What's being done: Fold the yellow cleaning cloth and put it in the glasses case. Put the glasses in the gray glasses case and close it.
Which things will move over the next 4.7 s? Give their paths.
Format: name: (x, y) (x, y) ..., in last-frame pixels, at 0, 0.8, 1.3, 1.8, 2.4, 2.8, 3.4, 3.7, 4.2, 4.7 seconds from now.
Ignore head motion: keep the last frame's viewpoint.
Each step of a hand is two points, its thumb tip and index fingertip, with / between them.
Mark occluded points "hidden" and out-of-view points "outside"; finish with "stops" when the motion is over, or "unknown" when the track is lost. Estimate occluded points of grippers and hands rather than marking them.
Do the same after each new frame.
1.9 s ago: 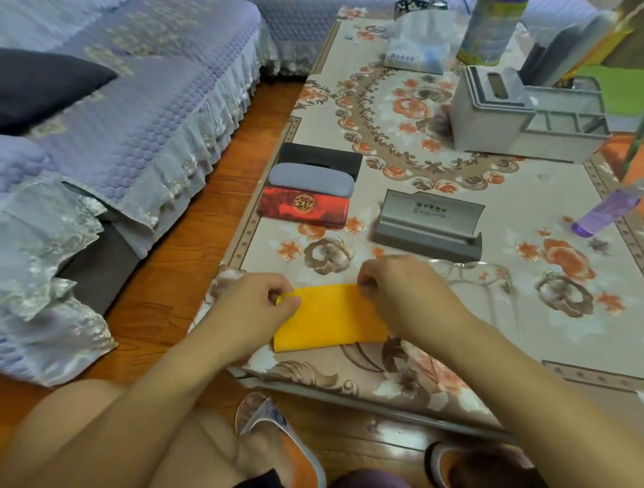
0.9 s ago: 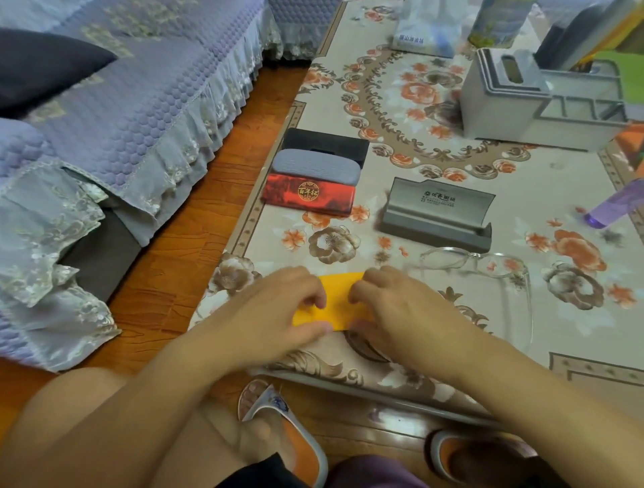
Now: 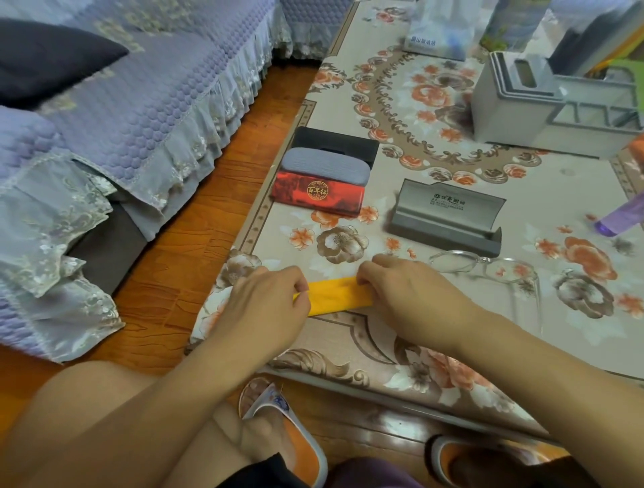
yellow cleaning cloth: (335, 295) (347, 281) (421, 220) (442, 224) (461, 228) (473, 229) stops
clear-framed glasses: (483, 267) (483, 267) (483, 267) (483, 267) (483, 267) (483, 267) (485, 267) (490, 273) (517, 300) (505, 322)
left hand: (304, 289)/(307, 292) (336, 297)/(331, 294) (375, 211)/(380, 198) (406, 199)/(411, 191) (435, 244)/(424, 235) (438, 217)/(458, 205) (426, 286)/(440, 274) (426, 277)/(449, 267) (453, 272)/(467, 252) (425, 295)/(462, 302)
right hand: (375, 284)/(364, 284) (345, 280)/(368, 280) (466, 210)/(477, 242) (474, 228)/(487, 226) (495, 195)/(496, 219) (538, 206)/(515, 227) (541, 299)/(530, 287) (542, 297)/(537, 291) (583, 299)/(585, 281) (565, 313)/(576, 285)

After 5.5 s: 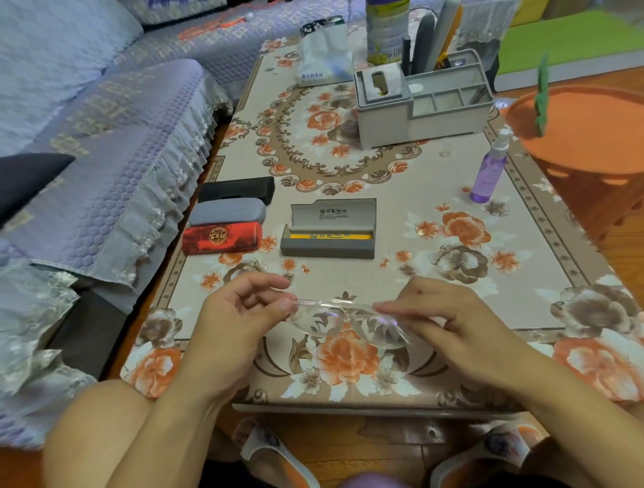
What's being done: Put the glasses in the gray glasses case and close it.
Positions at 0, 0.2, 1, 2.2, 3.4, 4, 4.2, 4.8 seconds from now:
clear-framed glasses: (347, 322) (349, 335) (373, 308) (373, 310) (342, 234) (342, 235) (344, 235) (337, 237)
left hand: (291, 303)/(287, 281) (296, 307)/(301, 296) (354, 312)/(357, 289) (370, 319)/(379, 293) (330, 229)/(337, 229) (325, 223)/(331, 224) (325, 219)/(331, 223) (324, 223)/(292, 189)
right hand: (400, 314)/(375, 298) (397, 322)/(373, 315) (394, 314)/(382, 314) (388, 314)/(372, 311) (390, 217)/(379, 218) (373, 200)/(370, 187) (373, 203)/(368, 192) (368, 202)/(358, 206)

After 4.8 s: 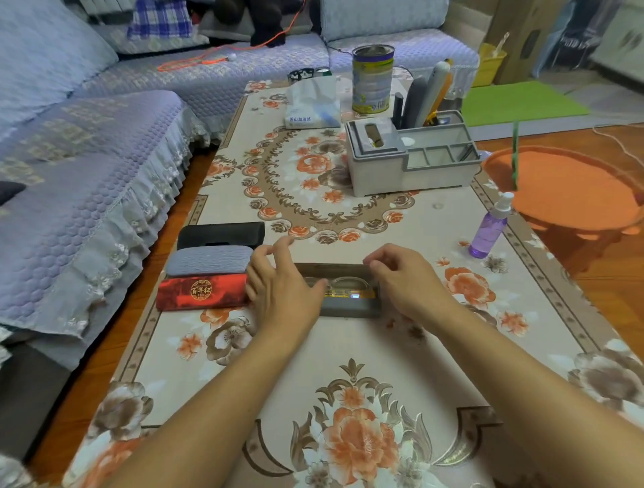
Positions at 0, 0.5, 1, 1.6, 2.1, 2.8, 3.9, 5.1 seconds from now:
clear-framed glasses: (340, 288) (340, 288) (340, 288) (340, 288) (340, 288) (332, 291) (320, 292) hidden
gray glasses case: (338, 292) (328, 296) (327, 298) (324, 299) (327, 299) (326, 298) (317, 305) (318, 308)
left hand: (325, 278)/(291, 241) (293, 311)/(306, 272) (285, 320)/(292, 280) (313, 311)/(320, 268) (317, 315)/(294, 240) (313, 315)/(296, 254) (313, 315)/(296, 255) (312, 322)/(300, 301)
right hand: (375, 259)/(364, 262) (375, 302)/(363, 294) (361, 314)/(357, 280) (349, 314)/(345, 275) (362, 253)/(357, 254) (369, 289)/(362, 295) (317, 289)/(321, 282) (358, 304)/(350, 292)

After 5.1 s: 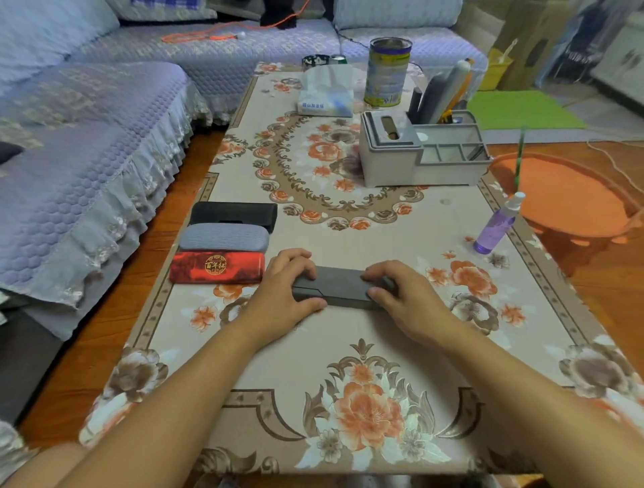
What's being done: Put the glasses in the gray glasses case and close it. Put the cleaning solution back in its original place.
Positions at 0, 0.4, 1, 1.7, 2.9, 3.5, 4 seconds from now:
gray glasses case: (339, 287) (327, 299) (240, 196) (235, 192) (251, 189) stops
purple spray bottle: (498, 226) (498, 226) (498, 226) hidden (377, 233) (384, 242) (441, 156)
small clear bottle cap: (447, 202) (447, 202) hidden hidden (434, 208) (415, 210) (480, 128)
left hand: (325, 302)/(315, 281) (306, 311)/(295, 288) (171, 300)/(142, 268) (174, 288)/(152, 266) (391, 238)/(384, 222) (393, 247)/(398, 220) (397, 245)/(381, 206)
right hand: (371, 288)/(363, 276) (363, 317)/(356, 273) (281, 220)/(281, 189) (288, 200)/(270, 188) (423, 212)/(417, 217) (407, 213)/(407, 206) (452, 146)/(454, 141)

